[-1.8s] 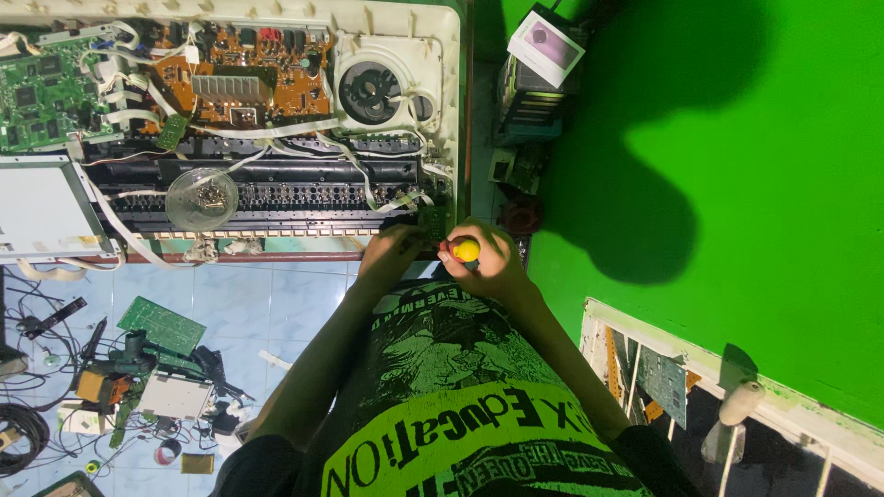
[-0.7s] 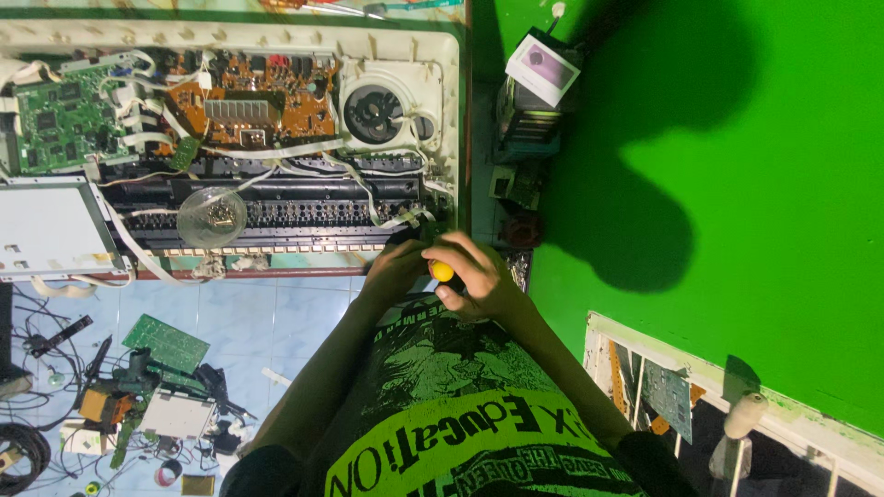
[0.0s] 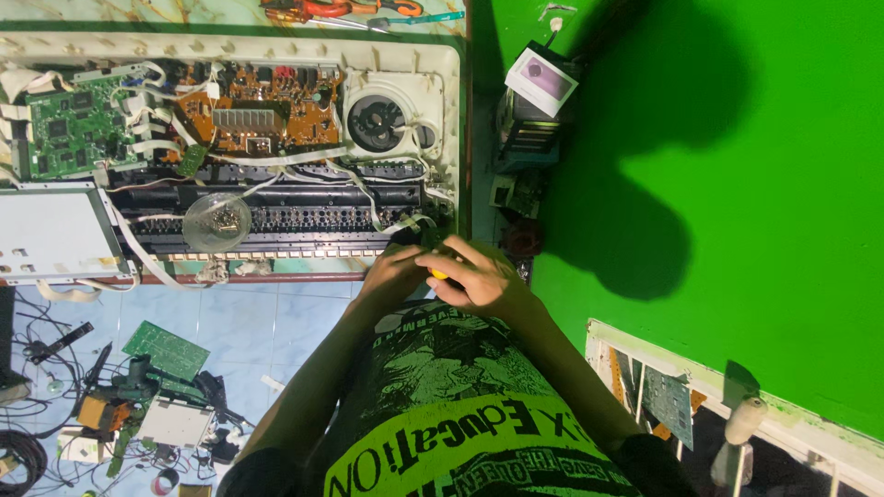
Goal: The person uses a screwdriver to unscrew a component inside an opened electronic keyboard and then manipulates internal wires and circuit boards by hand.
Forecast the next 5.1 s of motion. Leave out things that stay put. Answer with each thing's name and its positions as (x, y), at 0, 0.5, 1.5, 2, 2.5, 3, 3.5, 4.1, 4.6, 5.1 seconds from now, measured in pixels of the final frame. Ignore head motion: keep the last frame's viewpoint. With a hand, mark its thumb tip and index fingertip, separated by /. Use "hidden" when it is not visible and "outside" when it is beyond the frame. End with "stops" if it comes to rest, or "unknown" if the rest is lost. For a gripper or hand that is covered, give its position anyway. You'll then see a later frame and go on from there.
red screwdriver with yellow cap: (438, 272) (439, 267) (438, 271) (434, 273) (440, 277) (437, 278) (433, 284) (432, 289) (440, 288) (427, 291)
left hand: (429, 273)/(432, 264) (434, 277)/(435, 258) (433, 282)/(436, 259) (415, 251)/(417, 244) (423, 254)/(423, 248) (428, 250)/(425, 245) stops
right hand: (436, 284)/(426, 260) (443, 274)/(425, 251) (431, 289)/(430, 260) (428, 290)/(424, 265) (425, 291)/(420, 272) (438, 280)/(420, 271) (421, 304)/(417, 280) (413, 308)/(434, 283) (417, 303)/(432, 292) (419, 304)/(413, 295)

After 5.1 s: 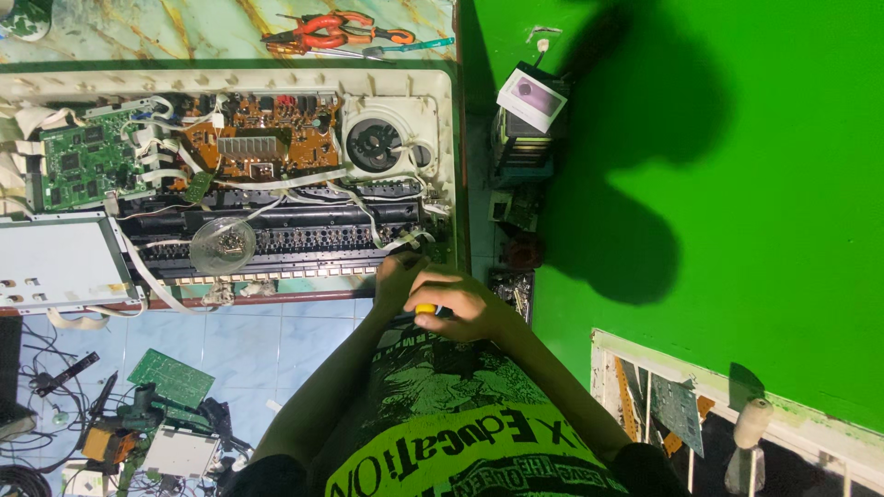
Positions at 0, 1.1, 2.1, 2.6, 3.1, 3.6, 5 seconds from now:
red screwdriver with yellow cap: (427, 305) (443, 295) (439, 295) (446, 282) (443, 288) (436, 300) (440, 287)
right hand: (419, 319)/(413, 310) (422, 292)/(441, 289) (428, 306)/(423, 300) (434, 294)/(426, 289) (450, 294)/(428, 288) (429, 306)/(416, 300) (442, 291)/(425, 282)

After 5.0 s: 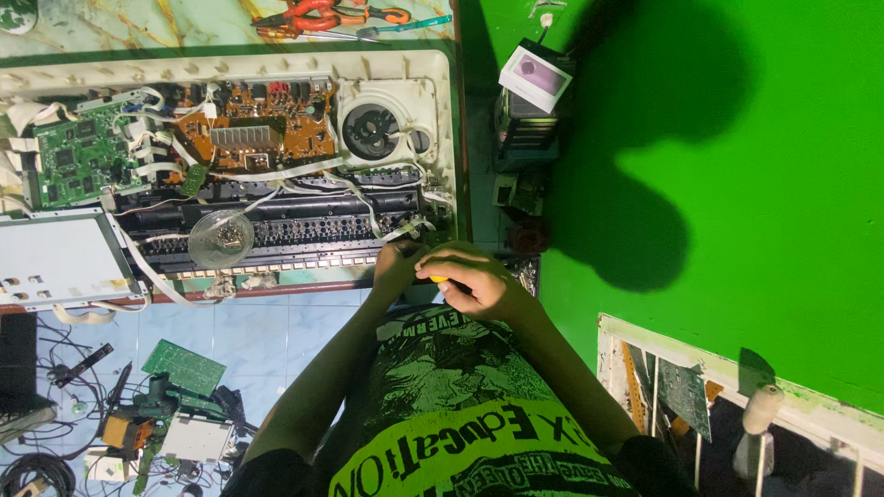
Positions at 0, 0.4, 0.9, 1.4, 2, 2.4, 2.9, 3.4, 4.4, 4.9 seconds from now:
red screwdriver with yellow cap: (438, 277) (436, 283) (439, 279) (440, 283) (435, 282) (435, 280) (442, 279) (429, 283) (446, 271) (463, 251)
right hand: (440, 282)/(422, 272) (434, 292)/(420, 279) (430, 296)/(433, 276) (442, 297)/(429, 282) (423, 291)/(412, 274) (421, 296)/(419, 271) (426, 289)/(425, 276) (429, 301)/(417, 277) (428, 280)/(453, 262) (470, 256)/(491, 250)

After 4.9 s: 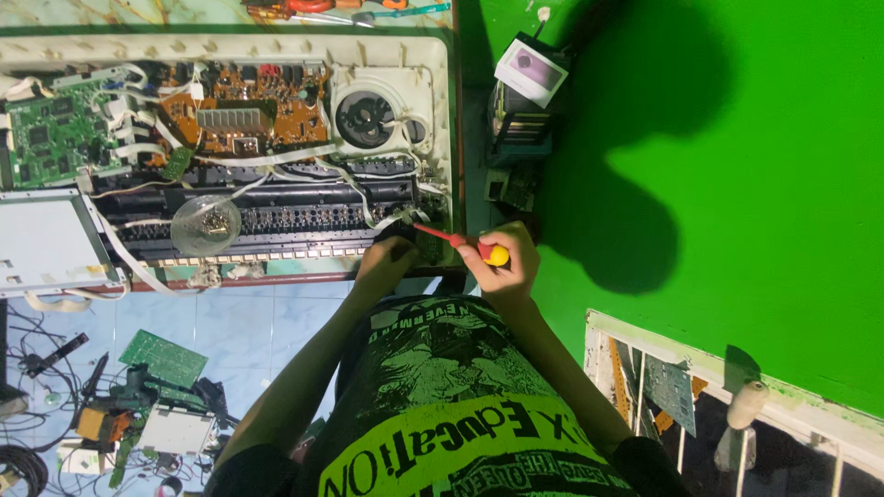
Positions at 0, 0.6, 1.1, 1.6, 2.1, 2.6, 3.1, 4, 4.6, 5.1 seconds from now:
red screwdriver with yellow cap: (459, 242) (411, 229) (405, 232) (389, 223) (331, 208) (339, 214) (350, 217) (370, 221) stops
left hand: (414, 255)/(412, 248) (433, 257)/(421, 244) (430, 263)/(423, 241) (380, 253)/(378, 245) (328, 235)/(322, 215) (331, 234)/(322, 214) (316, 238)/(306, 218) (263, 244)/(260, 230) (267, 238)/(266, 230) (279, 249)/(274, 242)
right hand: (465, 247)/(488, 241) (441, 241)/(448, 238) (429, 258)/(422, 226) (416, 243)/(404, 220) (363, 223)/(353, 199) (361, 223)/(346, 204) (351, 223)/(334, 204) (303, 236)/(301, 227) stops

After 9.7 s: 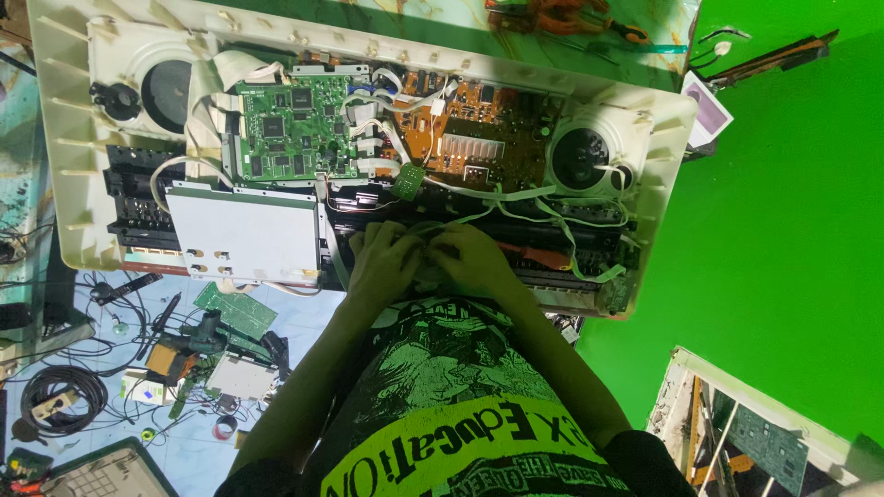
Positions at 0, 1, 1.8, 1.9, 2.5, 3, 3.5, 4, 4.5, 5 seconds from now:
red screwdriver with yellow cap: (536, 255) (536, 255) (498, 257) (509, 259) (520, 250) (529, 243) (518, 242) (553, 294) (592, 386) (598, 401)
left hand: (417, 255)/(419, 241) (425, 254)/(422, 246) (459, 255)/(453, 248) (469, 257)/(465, 248) (496, 252)/(491, 242) (500, 249)/(492, 244) (506, 254)/(503, 245) (516, 284)/(517, 272) (552, 351)/(553, 345) (558, 343)/(552, 339)
right hand: (434, 255)/(434, 247) (434, 253)/(435, 244) (483, 253)/(485, 243) (495, 251)/(499, 240) (507, 249)/(509, 233) (530, 259)/(532, 255) (515, 265)/(513, 251) (529, 304)/(542, 282) (563, 380)/(559, 365) (570, 388)/(563, 375)

